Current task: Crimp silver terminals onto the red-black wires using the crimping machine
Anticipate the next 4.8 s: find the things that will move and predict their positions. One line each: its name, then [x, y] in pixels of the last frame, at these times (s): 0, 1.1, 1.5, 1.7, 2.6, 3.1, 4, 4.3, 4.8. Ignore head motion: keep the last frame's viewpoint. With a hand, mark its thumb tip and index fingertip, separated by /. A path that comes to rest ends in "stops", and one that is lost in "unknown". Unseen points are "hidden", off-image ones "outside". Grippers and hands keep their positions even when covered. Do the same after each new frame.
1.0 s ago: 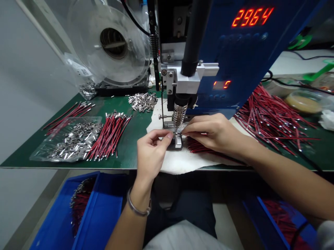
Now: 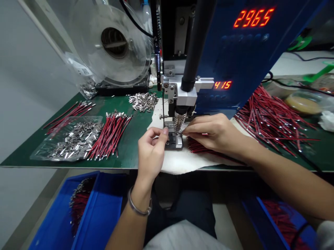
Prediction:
red-black wire with silver terminal: [196, 134] [198, 134] [191, 151] [192, 152] hidden hidden hidden hidden hidden
small silver terminal: hidden hidden hidden hidden hidden hidden [86, 121] [153, 126] [173, 130]
left hand: [168, 129]/[165, 138] [163, 125]/[162, 140] [202, 159]/[206, 162] [202, 161]/[204, 159] [100, 125]/[89, 127] [89, 135]/[82, 138] [86, 120]/[86, 119] [152, 125]/[153, 126] [171, 129]/[171, 127]
right hand: [190, 134]/[183, 136] [191, 133]/[186, 136] [197, 152]/[200, 155] [197, 154]/[193, 152] [205, 138]/[202, 140] [199, 142]/[194, 143] [186, 133]/[187, 134] [185, 136]/[184, 136] [187, 134]/[179, 135]

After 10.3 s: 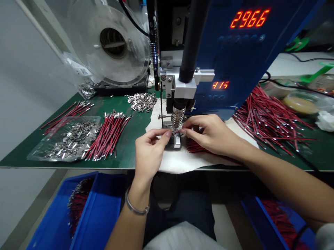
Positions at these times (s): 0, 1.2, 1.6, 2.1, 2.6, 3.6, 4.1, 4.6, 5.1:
left hand: [172, 132]/[171, 131] [173, 132]/[170, 134] [172, 134]/[171, 135] [172, 133]/[171, 134] [171, 132]/[169, 134] [166, 129]/[163, 134] [165, 129]/[163, 135] stops

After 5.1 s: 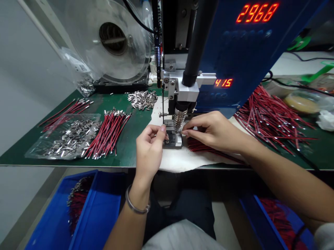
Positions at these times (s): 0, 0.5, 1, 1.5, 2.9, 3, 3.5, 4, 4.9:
red-black wire: [196, 129] [196, 129] [198, 131] [155, 160] hidden hidden hidden hidden hidden
small bundle of red-black wires: [200, 146] [200, 146] [200, 146] [200, 146] [200, 146] [200, 146] [208, 143] [207, 141] [200, 144]
left hand: [165, 126]/[164, 136] [166, 126]/[164, 135] [157, 129]/[160, 137] [152, 149]/[154, 148] [87, 138]/[82, 136] [89, 138]/[83, 137] stops
right hand: [185, 133]/[182, 136] [185, 133]/[182, 135] [189, 136]/[186, 138] [176, 153]/[169, 145] [198, 149]/[199, 145] [198, 144]/[198, 145] [225, 150]/[236, 154] [216, 147]/[221, 151] [204, 142]/[203, 146]

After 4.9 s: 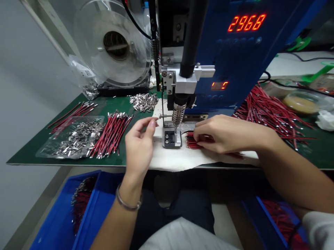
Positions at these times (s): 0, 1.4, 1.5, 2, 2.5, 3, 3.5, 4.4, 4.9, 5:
red-black wire: [196, 136] [192, 131] stops
small silver terminal: hidden [168, 126] [168, 126] [173, 129] stops
right hand: [203, 142]/[202, 146] [183, 133]/[184, 135] [183, 134]/[184, 137] [183, 133]/[184, 136] [183, 132]/[186, 135] stops

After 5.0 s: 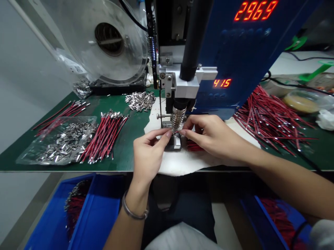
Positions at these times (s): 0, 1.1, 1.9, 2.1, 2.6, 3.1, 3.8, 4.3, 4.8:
left hand: [172, 132]/[171, 130] [172, 133]/[172, 130] [173, 133]/[172, 133] [172, 133]/[171, 133] [172, 134]/[171, 134] [172, 133]/[170, 134] [165, 129]/[164, 136] [166, 129]/[164, 137] [165, 128]/[164, 140]

